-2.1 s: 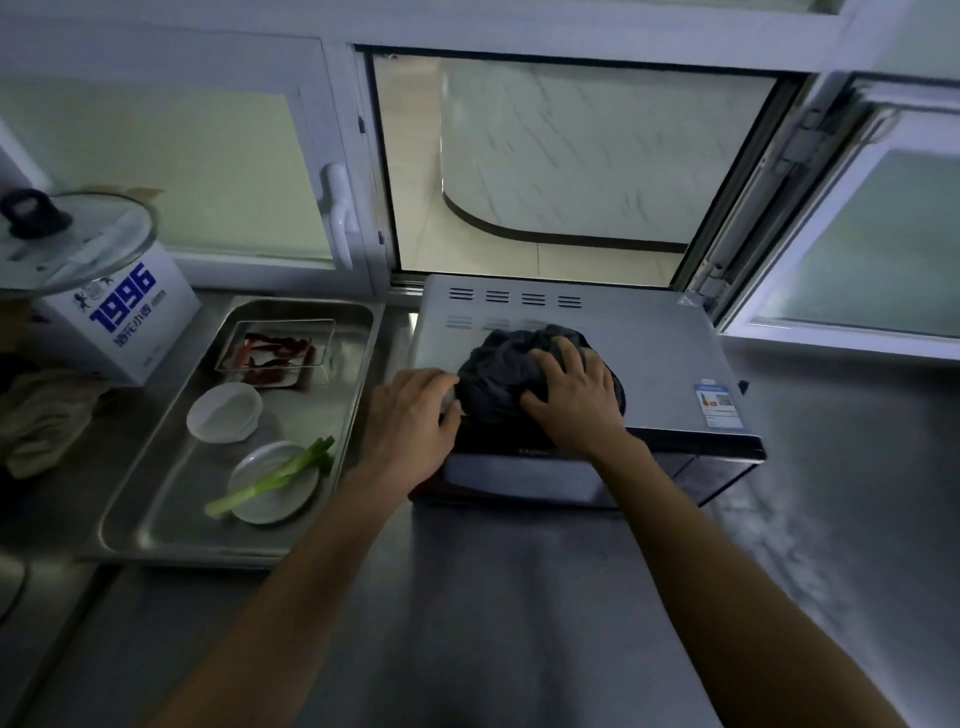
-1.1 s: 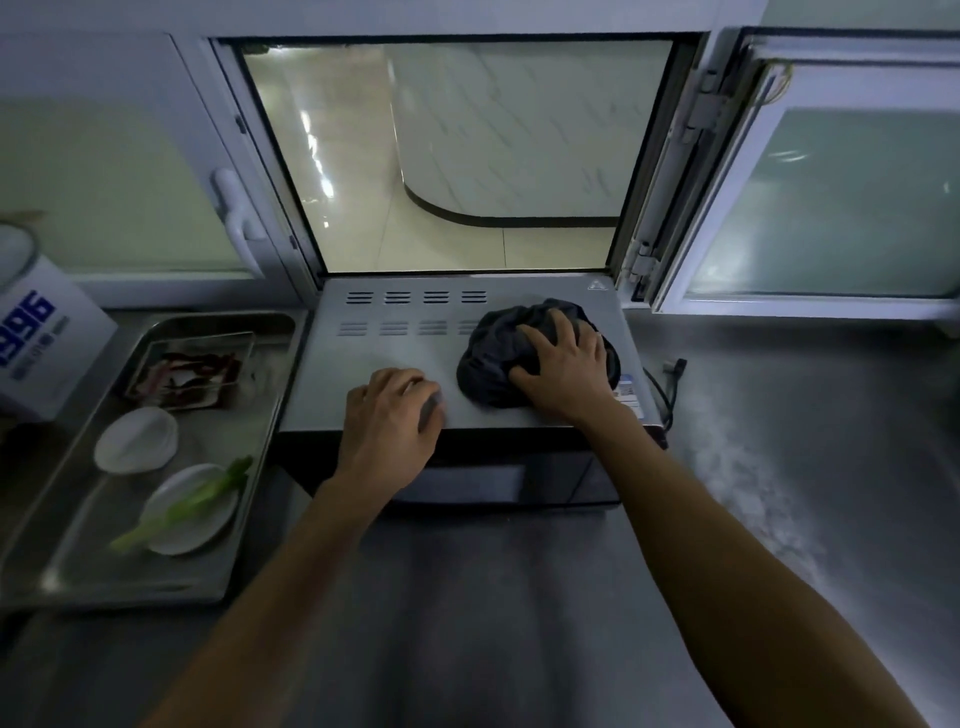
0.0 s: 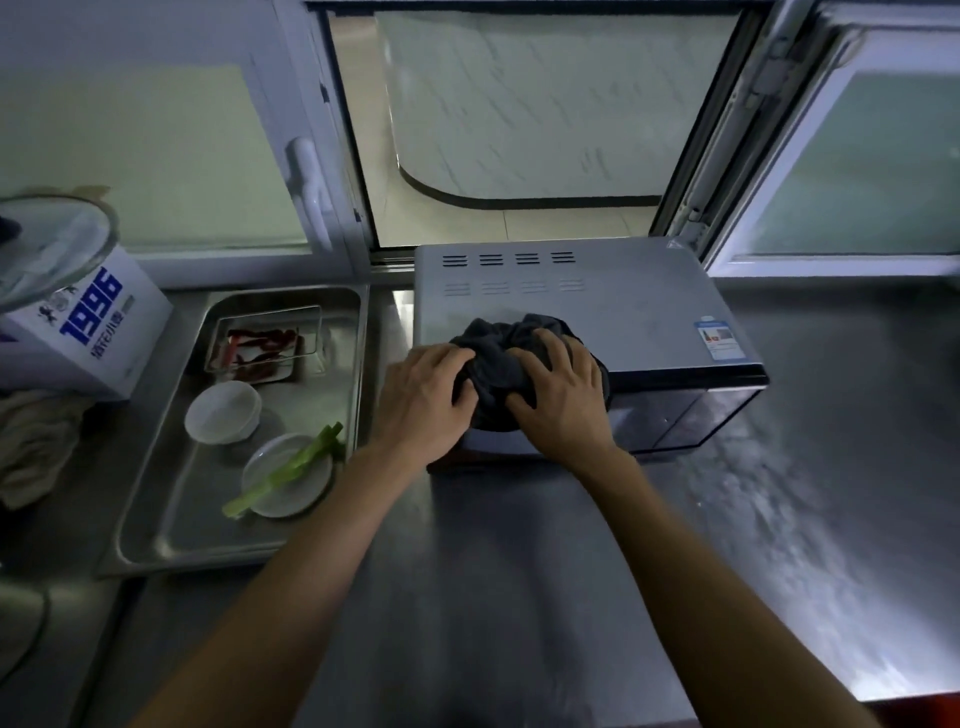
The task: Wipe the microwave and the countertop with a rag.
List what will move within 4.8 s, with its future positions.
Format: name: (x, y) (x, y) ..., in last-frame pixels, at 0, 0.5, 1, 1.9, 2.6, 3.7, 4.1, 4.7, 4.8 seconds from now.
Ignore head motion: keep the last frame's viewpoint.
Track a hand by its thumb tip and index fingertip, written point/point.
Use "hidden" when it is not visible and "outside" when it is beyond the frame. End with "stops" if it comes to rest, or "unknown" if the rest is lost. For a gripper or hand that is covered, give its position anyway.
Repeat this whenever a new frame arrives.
dark gray rag: (518, 365) (680, 375) (718, 385) (543, 392) (539, 416) (681, 405) (589, 424) (525, 446) (542, 445)
left hand: (466, 382)/(465, 351) (614, 418)/(614, 379) (650, 413)/(661, 371) (452, 384)/(465, 369) (506, 416)/(520, 383) (616, 406)/(631, 377) (527, 417)/(545, 387) (496, 442)/(517, 415) (514, 445)/(533, 419)
right hand: (511, 393)/(518, 351) (683, 413)/(696, 364) (685, 416)/(751, 375) (511, 409)/(574, 392) (499, 426)/(554, 423) (667, 408)/(695, 413) (559, 422)/(598, 430) (485, 435)/(527, 439) (505, 435)/(545, 439)

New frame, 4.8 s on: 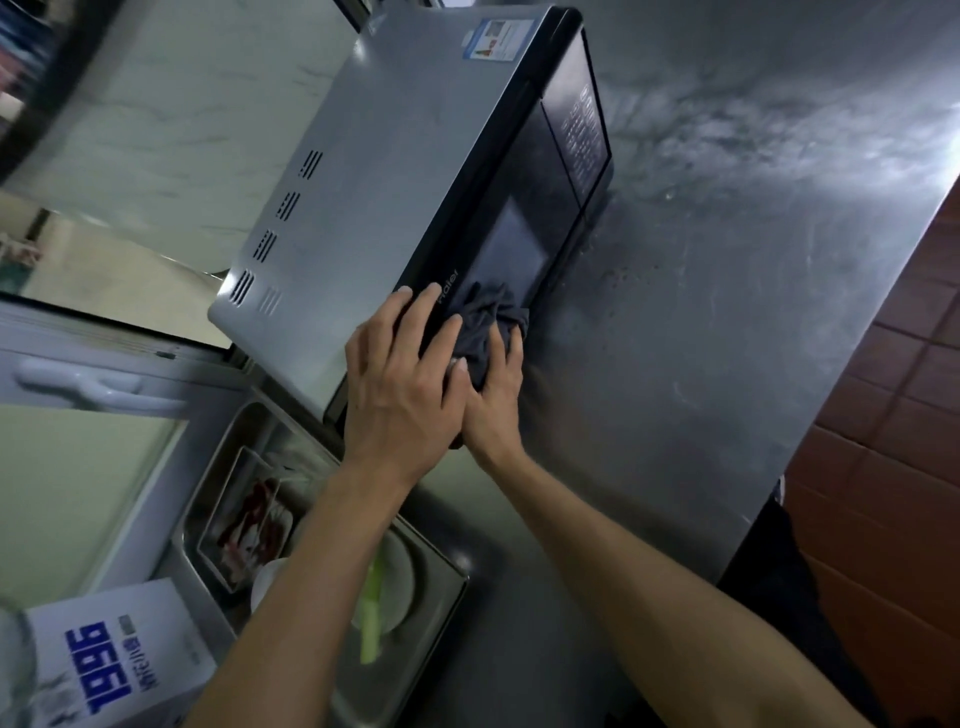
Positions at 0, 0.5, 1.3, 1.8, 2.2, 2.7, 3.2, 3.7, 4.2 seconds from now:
dark gray rag: (489, 323) (566, 142) (625, 220) (625, 221) (588, 281) (516, 405) (503, 462) (550, 367) (623, 223)
left hand: (454, 356)/(444, 316) (536, 237)/(527, 203) (626, 288)/(601, 256) (642, 272)/(599, 235) (606, 329)/(561, 295) (539, 450)/(491, 415) (536, 510)/(488, 479) (578, 416)/(537, 384) (633, 258)/(595, 233)
right hand: (452, 355)/(488, 315) (553, 178)/(578, 138) (648, 246)/(632, 216) (639, 229)/(611, 202) (604, 287)/(576, 268) (538, 410)/(513, 385) (536, 476)/(506, 447) (583, 386)/(557, 358) (638, 220)/(614, 203)

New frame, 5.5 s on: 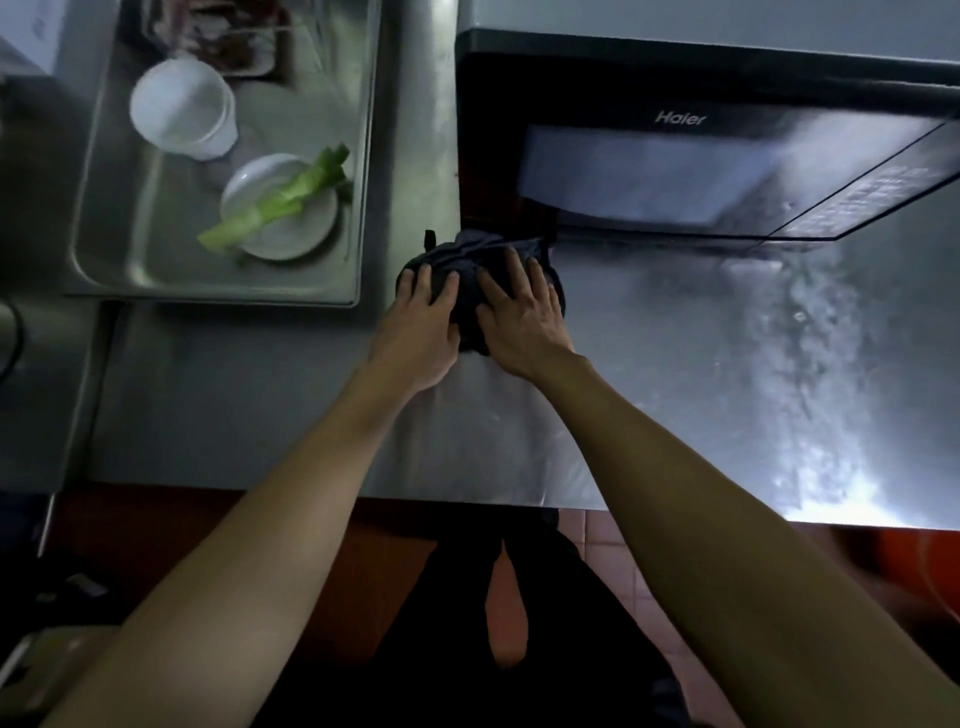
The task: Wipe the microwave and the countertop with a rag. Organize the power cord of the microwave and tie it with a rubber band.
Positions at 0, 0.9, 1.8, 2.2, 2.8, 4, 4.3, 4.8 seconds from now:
dark gray rag: (477, 282) (626, 390) (828, 411) (913, 397) outside outside outside outside
left hand: (453, 320)/(446, 267) (631, 471)/(631, 418) (894, 446)/(940, 401) outside outside outside outside outside
right hand: (482, 304)/(485, 266) (653, 479)/(667, 414) (939, 485)/(950, 435) outside outside outside outside outside

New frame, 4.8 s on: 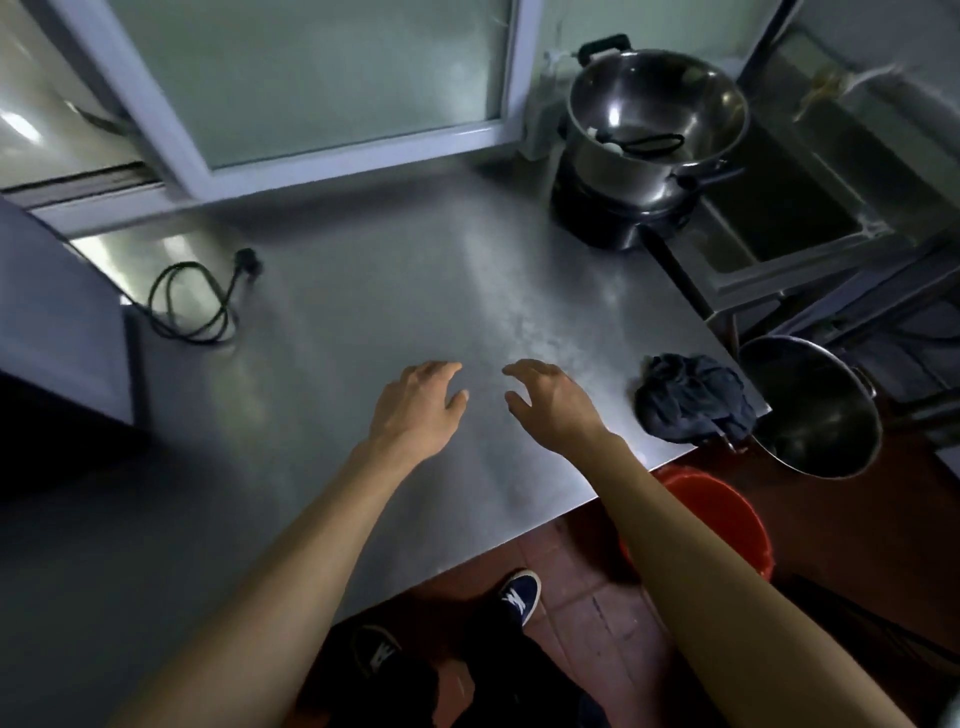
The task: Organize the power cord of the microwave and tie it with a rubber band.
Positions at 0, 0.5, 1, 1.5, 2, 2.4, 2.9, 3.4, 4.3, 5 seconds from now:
black microwave power cord: (192, 300) (192, 300) (192, 300) (192, 300) (188, 299) (216, 286) (171, 291) (31, 295) (63, 235) (214, 163)
left hand: (462, 387)/(455, 361) (226, 438)/(223, 404) (185, 431)/(181, 406) (204, 358)/(194, 345) (205, 353)/(194, 344) (195, 348)/(200, 343) (144, 285)/(161, 288) outside (44, 318)/(66, 297) (192, 245)/(185, 216)
right hand: (510, 392)/(508, 368) (293, 434)/(294, 406) (269, 411)/(269, 389) (261, 324)/(245, 304) (252, 316)/(243, 316) (247, 318)/(244, 313) (207, 360)/(206, 353) (170, 297)/(209, 260) (124, 213)/(74, 190) (240, 142)/(235, 141)

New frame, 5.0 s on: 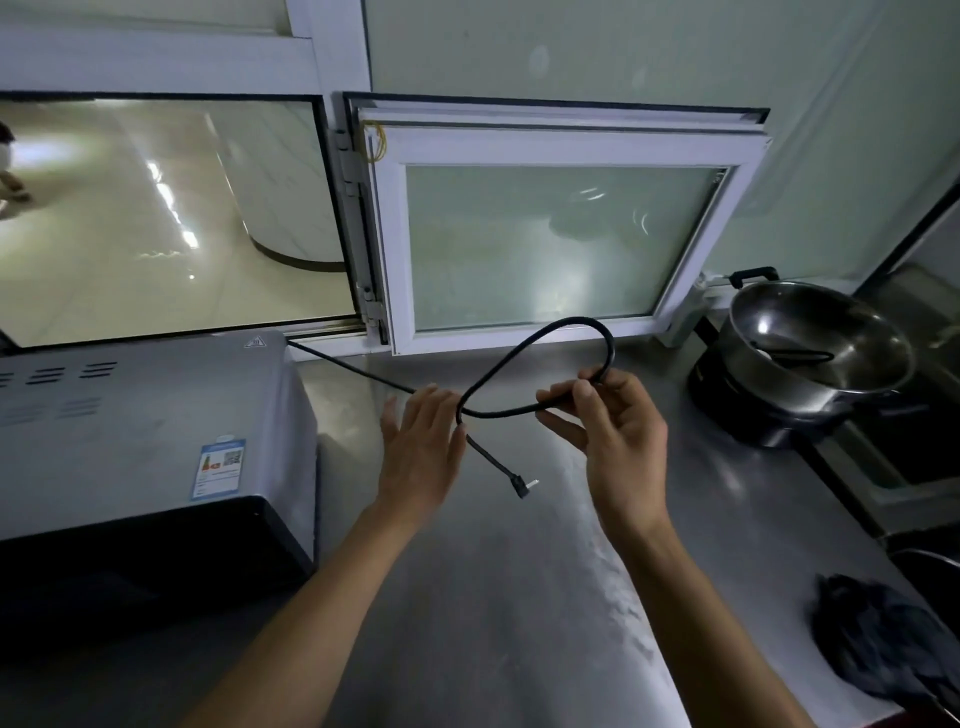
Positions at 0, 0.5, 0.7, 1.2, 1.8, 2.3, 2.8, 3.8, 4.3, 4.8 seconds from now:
black microwave power cord: (518, 378) (506, 376) (495, 383) (411, 408) (400, 402) (400, 394) (404, 360) (396, 366) (401, 370) (401, 373)
left hand: (455, 426)/(455, 401) (415, 410)/(421, 405) (408, 408)/(412, 404) (383, 422)/(394, 413) (366, 411)/(388, 392) (370, 400)/(365, 393) (410, 396)/(392, 371) (385, 387)/(387, 407) (393, 389)/(398, 395) (389, 390)/(387, 407)
right hand: (586, 389)/(577, 384) (601, 378)/(600, 363) (579, 385)/(586, 363) (442, 429)/(431, 388) (408, 409)/(419, 405) (428, 386)/(423, 388) (433, 348)/(425, 352) (430, 338)/(423, 338) (434, 340)/(426, 341) (432, 333)/(437, 349)

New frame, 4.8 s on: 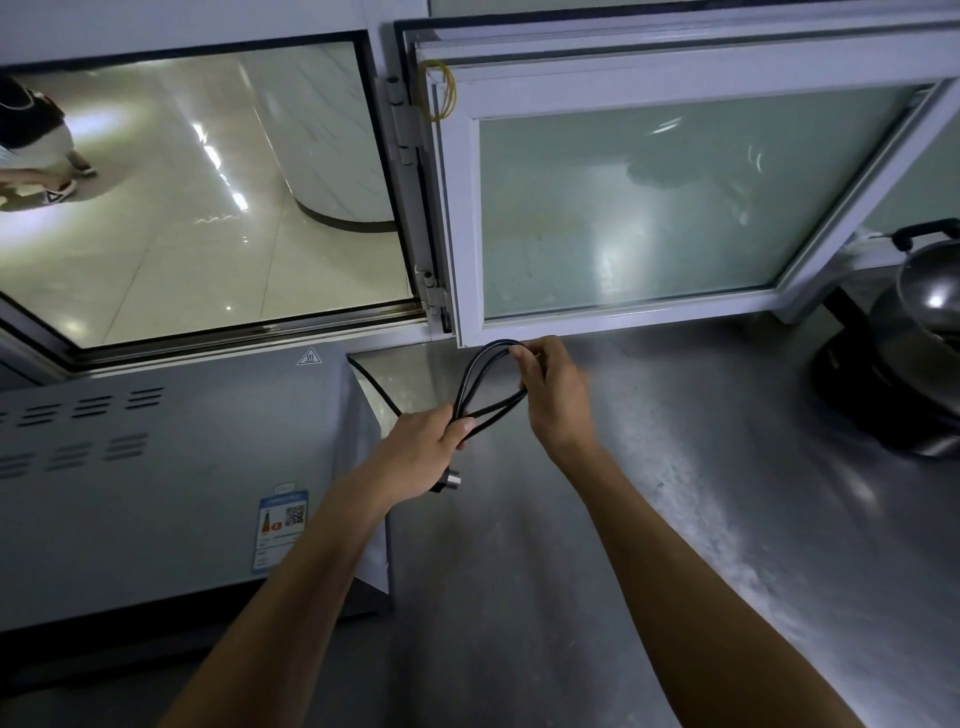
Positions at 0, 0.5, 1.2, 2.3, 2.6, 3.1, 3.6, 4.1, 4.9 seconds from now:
black microwave power cord: (480, 393) (480, 385) (406, 252) (375, 244) (390, 293) (449, 344) (472, 364) (472, 369) (479, 384)
yellow rubber band: (438, 92) (438, 92) (438, 92) (427, 117) (486, 254) (542, 312) (553, 321) (575, 331) (535, 348)
left hand: (467, 415)/(465, 434) (466, 404)/(460, 429) (406, 279)/(414, 310) (381, 269)/(395, 307) (397, 319)/(400, 355) (450, 370)/(446, 400) (468, 387)/(465, 413) (468, 393)/(465, 421) (469, 404)/(457, 430)
right hand: (519, 345)/(524, 363) (504, 327)/(521, 352) (468, 173)/(476, 162) (430, 109)/(431, 119) (490, 241)/(485, 256) (544, 310)/(542, 322) (556, 328)/(554, 333) (560, 342)/(564, 341) (535, 363)/(537, 328)

